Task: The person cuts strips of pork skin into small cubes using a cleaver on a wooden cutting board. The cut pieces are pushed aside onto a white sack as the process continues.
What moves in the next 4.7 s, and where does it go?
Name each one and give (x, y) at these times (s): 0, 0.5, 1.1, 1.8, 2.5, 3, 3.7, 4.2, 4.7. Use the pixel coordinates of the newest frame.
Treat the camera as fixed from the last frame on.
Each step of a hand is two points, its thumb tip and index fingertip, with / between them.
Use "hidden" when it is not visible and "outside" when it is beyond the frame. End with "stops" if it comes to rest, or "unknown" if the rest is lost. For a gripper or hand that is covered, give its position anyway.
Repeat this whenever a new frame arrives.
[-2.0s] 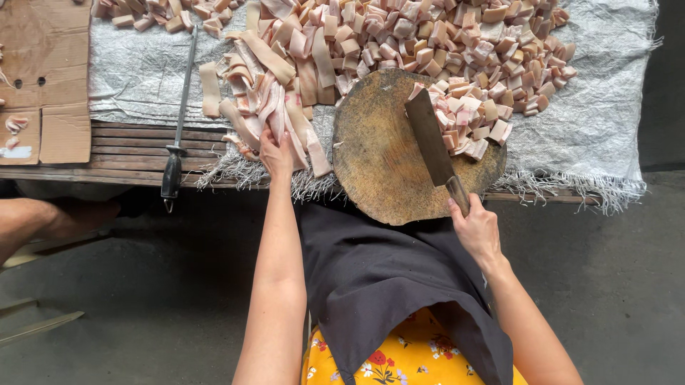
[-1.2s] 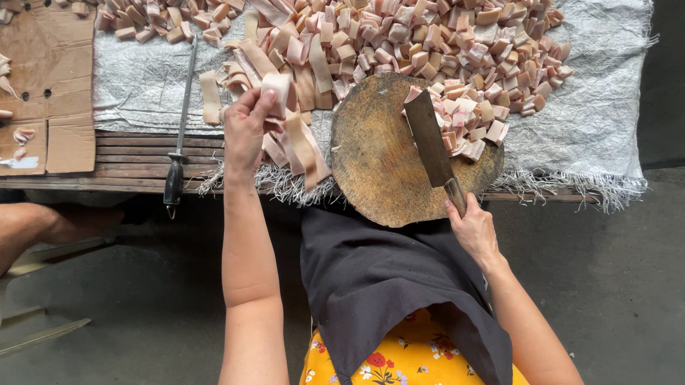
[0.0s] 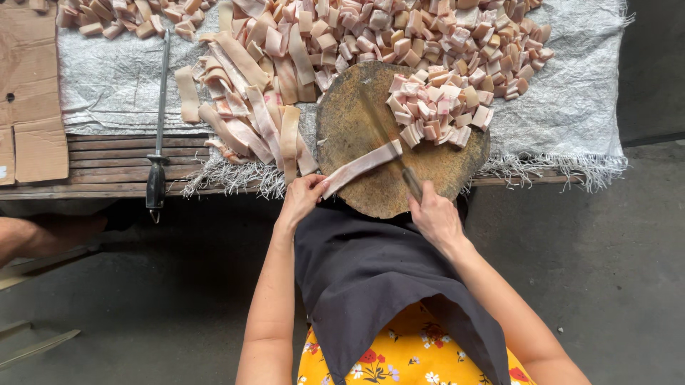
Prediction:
cleaver with wooden handle: (387, 139) (388, 117) (379, 142) (381, 133) (394, 113) (385, 117) (397, 127) (383, 110) (388, 152)
pale pink pork skin strip: (361, 166) (363, 163) (360, 163) (362, 160) (371, 158) (372, 158) (376, 152) hidden hidden
pale pink pork skin strip: (263, 121) (263, 121) (263, 121) (263, 121) (263, 121) (263, 121) (263, 121) (263, 122) (274, 139)
wide tan pork skin strip: (301, 55) (301, 55) (301, 55) (301, 55) (301, 55) (301, 55) (301, 55) (301, 55) (281, 68)
left hand: (328, 182)/(326, 180) (331, 176)/(330, 172) (339, 172)/(338, 168) (347, 165)/(346, 160) (359, 159)/(358, 158) (362, 157)/(362, 155) (340, 142)/(338, 136) (298, 162)/(277, 150) (268, 137)/(273, 130)
right hand: (410, 193)/(422, 183) (411, 190)/(420, 182) (402, 191)/(417, 185) (411, 187)/(422, 186) (420, 188)/(431, 177) (416, 191)/(426, 185) (423, 195)/(432, 190) (407, 158)/(418, 159) (415, 201)/(425, 195)

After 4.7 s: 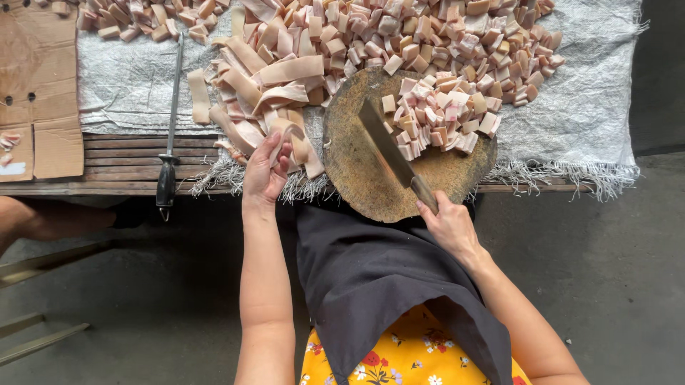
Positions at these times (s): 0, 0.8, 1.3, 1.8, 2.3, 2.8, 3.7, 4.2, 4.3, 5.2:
cleaver with wooden handle: (394, 155) (417, 138) (395, 133) (407, 103) (420, 96) (400, 135) (423, 91) (413, 102) (422, 86) (383, 145)
pale pink pork skin strip: (283, 139) (374, 156) (367, 162) (369, 158) (366, 154) (358, 162) (369, 155) (371, 155) (373, 156) (376, 161)
left hand: (277, 137)/(281, 131) (341, 165)/(343, 154) (335, 173)/(333, 171) (343, 168)/(340, 165) (344, 166)/(342, 161) (335, 169)/(335, 162) (350, 163)/(348, 158) (354, 163)/(351, 159) (359, 162)/(355, 158) (364, 161)/(364, 157)
right hand: (419, 204)/(430, 199) (431, 187)/(444, 185) (411, 196)/(423, 189) (422, 188)/(432, 178) (438, 177)/(449, 169) (421, 187)/(432, 184) (435, 173)/(446, 168) (430, 175)/(439, 173) (430, 174)/(437, 179) (404, 196)/(419, 191)

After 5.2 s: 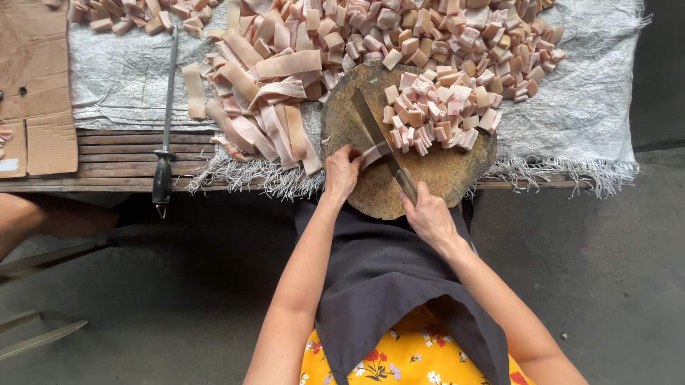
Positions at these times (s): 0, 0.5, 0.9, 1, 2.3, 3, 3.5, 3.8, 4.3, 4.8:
cleaver with wooden handle: (378, 139) (371, 134) (390, 126) (381, 140) (407, 134) (388, 132) (403, 104) (434, 123) (387, 96) (396, 114)
tan and pink pork skin strip: (295, 129) (295, 129) (295, 129) (295, 129) (370, 151) (365, 153) (367, 119) (370, 116) (360, 149) (365, 150)
left hand: (359, 155)/(358, 151) (362, 153)/(359, 152) (344, 141)/(341, 137) (305, 141)/(304, 136) (351, 147)/(356, 145) (346, 159)/(341, 158) (343, 144)/(334, 136) (369, 135)/(360, 131) (340, 161)/(336, 155) (342, 160)/(340, 155)
right hand: (400, 191)/(415, 186) (397, 193)/(409, 191) (416, 193)/(426, 192) (411, 205)/(419, 200) (427, 187)/(438, 189) (411, 187)/(422, 186) (426, 181)/(436, 176) (443, 191)/(447, 193) (419, 182)/(427, 175) (418, 178)/(429, 174)

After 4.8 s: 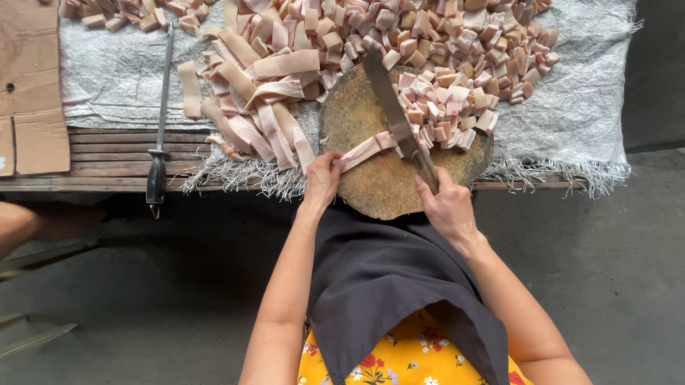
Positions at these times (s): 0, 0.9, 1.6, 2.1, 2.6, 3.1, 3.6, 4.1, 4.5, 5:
cleaver with wooden handle: (396, 115) (371, 139) (378, 108) (420, 108) (384, 136) (366, 138) (391, 131) (409, 144) stops
left hand: (341, 161)/(339, 156) (354, 158)/(352, 154) (354, 159)/(350, 157) (353, 158)/(349, 158) (350, 157)/(348, 157) (355, 150)/(355, 148) (309, 140)/(309, 127) (316, 155)/(295, 155) (303, 160)/(288, 153) (308, 161)/(282, 153)
right hand: (418, 180)/(428, 175) (396, 191)/(411, 185) (406, 193)/(412, 181) (428, 177)/(432, 184) (409, 190)/(416, 190) (392, 191)/(406, 189) (419, 200)/(427, 195) (432, 194)/(445, 189) (426, 192)/(441, 190) (423, 194)/(436, 188)

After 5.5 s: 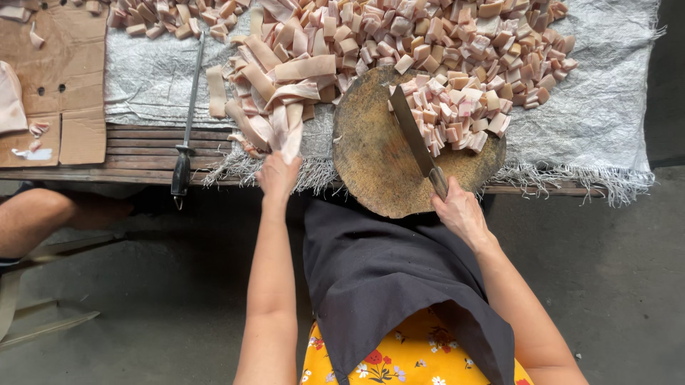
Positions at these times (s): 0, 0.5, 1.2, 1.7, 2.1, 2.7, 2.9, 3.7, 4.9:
cleaver with wooden handle: (415, 141) (420, 140) (421, 133) (422, 82) (397, 123) (395, 127) (428, 91) (388, 91) (399, 117)
pale pink pork skin strip: (292, 134) (279, 106) (362, 153) (353, 144) (349, 149) (348, 150) (352, 145) (355, 145) (365, 141)
left hand: (299, 160)/(283, 160) (281, 112)/(273, 105) (332, 176)/(332, 175) (327, 164)/(326, 159) (326, 166)/(327, 161) (330, 164)/(331, 160) (337, 161)/(338, 157) (343, 157)/(342, 151) (351, 155)/(347, 153)
right hand: (431, 190)/(448, 186) (435, 192)/(446, 191) (433, 185)/(446, 186) (430, 166)/(445, 154) (419, 171)/(429, 175) (417, 176)/(427, 177) (438, 159)/(449, 159) (406, 169)/(415, 162) (417, 170)/(426, 169)

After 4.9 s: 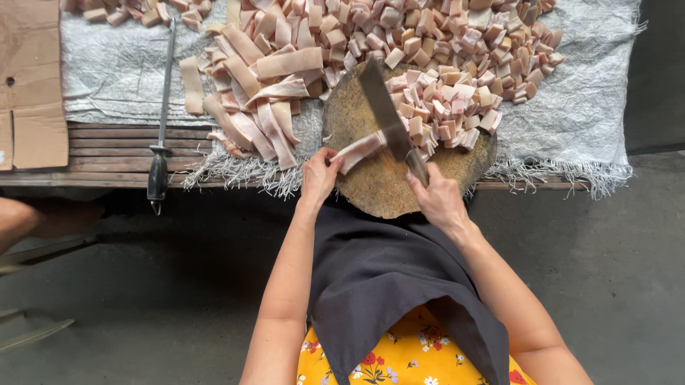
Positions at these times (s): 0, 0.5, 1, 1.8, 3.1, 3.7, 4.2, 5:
cleaver with wooden handle: (390, 118) (371, 129) (376, 99) (365, 140) (543, 123) (525, 60) outside (557, 13)
small heap of pork skin cubes: (444, 108) (444, 108) (444, 108) (444, 108) (466, 105) outside outside hidden
left hand: (339, 157)/(334, 154) (334, 156)/(331, 152) (348, 151)/(344, 147) (345, 150)/(342, 146) (443, 174)/(421, 128) (462, 56)/(493, 19) outside (494, 8)/outside
right hand: (409, 173)/(418, 172) (400, 185)/(411, 178) (398, 177)/(406, 168) (393, 193)/(408, 191) (511, 182)/(517, 191) (488, 117)/(495, 121) (525, 83)/(526, 86) (523, 63)/(528, 73)

